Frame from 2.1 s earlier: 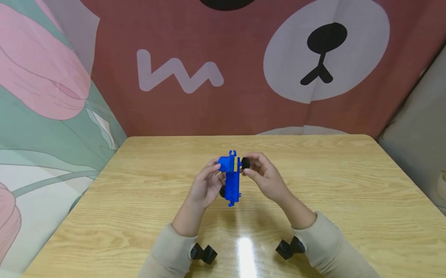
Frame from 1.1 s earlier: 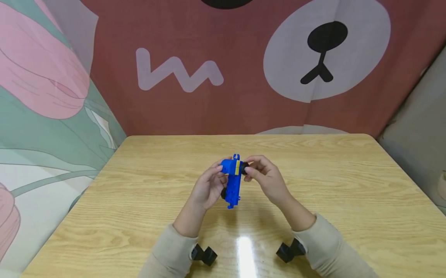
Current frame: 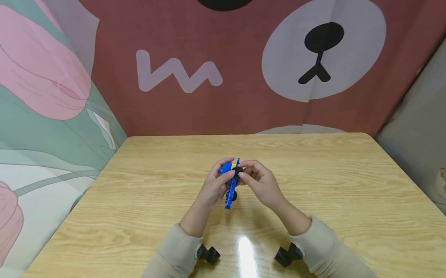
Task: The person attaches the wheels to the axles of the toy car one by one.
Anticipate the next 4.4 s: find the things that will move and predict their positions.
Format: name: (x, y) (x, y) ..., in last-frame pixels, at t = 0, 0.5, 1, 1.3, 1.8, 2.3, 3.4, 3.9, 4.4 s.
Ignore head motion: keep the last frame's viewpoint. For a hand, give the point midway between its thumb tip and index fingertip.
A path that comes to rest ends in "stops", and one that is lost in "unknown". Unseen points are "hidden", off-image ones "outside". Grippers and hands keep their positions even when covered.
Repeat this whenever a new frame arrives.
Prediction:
blue toy car body: (231, 183) (232, 183) (233, 185) (234, 185) (240, 189) (241, 193) (230, 181) (229, 179) (228, 178)
black toy wheel: (238, 171) (237, 171) (237, 173) (238, 173) (239, 177) (239, 180) (227, 168) (225, 165) (223, 164)
left hand: (236, 165) (234, 164) (237, 168) (238, 169) (239, 176) (235, 179) (222, 170) (220, 167) (218, 167)
right hand: (241, 170) (240, 170) (240, 172) (241, 172) (244, 175) (244, 178) (241, 174) (233, 171) (226, 173)

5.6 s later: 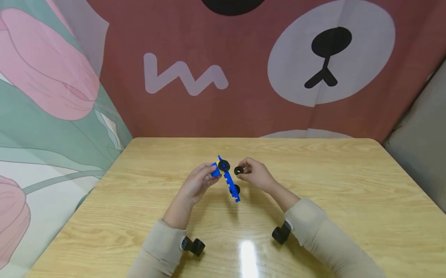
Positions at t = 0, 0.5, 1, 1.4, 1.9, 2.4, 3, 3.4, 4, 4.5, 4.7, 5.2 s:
blue toy car body: (229, 178) (230, 176) (230, 173) (231, 172) (233, 171) (235, 173) (237, 175) (239, 176) (239, 178) (242, 175) stops
black toy wheel: (224, 165) (224, 165) (224, 160) (225, 160) (227, 159) (230, 161) (234, 164) (235, 164) (238, 167) (241, 164) stops
black toy wheel: (238, 170) (246, 171) (248, 176) (246, 183) (243, 186) (244, 187) (244, 190) (246, 191) (245, 194) (247, 192) stops
left hand: (218, 168) (218, 168) (219, 163) (219, 163) (221, 163) (224, 163) (228, 164) (229, 165) (231, 166) (236, 169) stops
right hand: (240, 172) (245, 172) (248, 177) (246, 185) (242, 188) (243, 188) (245, 187) (247, 187) (244, 190) (247, 188) stops

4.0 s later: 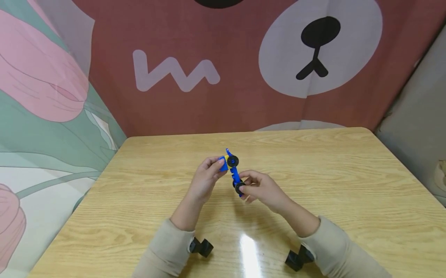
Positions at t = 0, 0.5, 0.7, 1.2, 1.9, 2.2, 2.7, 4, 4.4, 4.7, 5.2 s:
blue toy car body: (234, 172) (237, 169) (237, 168) (236, 167) (236, 166) (236, 166) (237, 167) (234, 190) (236, 191) (240, 189) (242, 187)
black toy wheel: (233, 161) (236, 158) (235, 157) (234, 155) (233, 154) (234, 155) (234, 154) (238, 176) (237, 176) (238, 178) (234, 178)
black toy wheel: (240, 188) (243, 185) (243, 184) (243, 182) (242, 182) (243, 183) (245, 182) (247, 194) (250, 192) (256, 186) (255, 180)
left hand: (226, 160) (231, 163) (232, 166) (231, 166) (232, 165) (232, 166) (231, 164) (231, 174) (233, 174) (231, 179) (231, 182)
right hand: (239, 184) (242, 182) (243, 180) (243, 178) (244, 178) (245, 178) (246, 178) (245, 189) (244, 191) (251, 187) (258, 180)

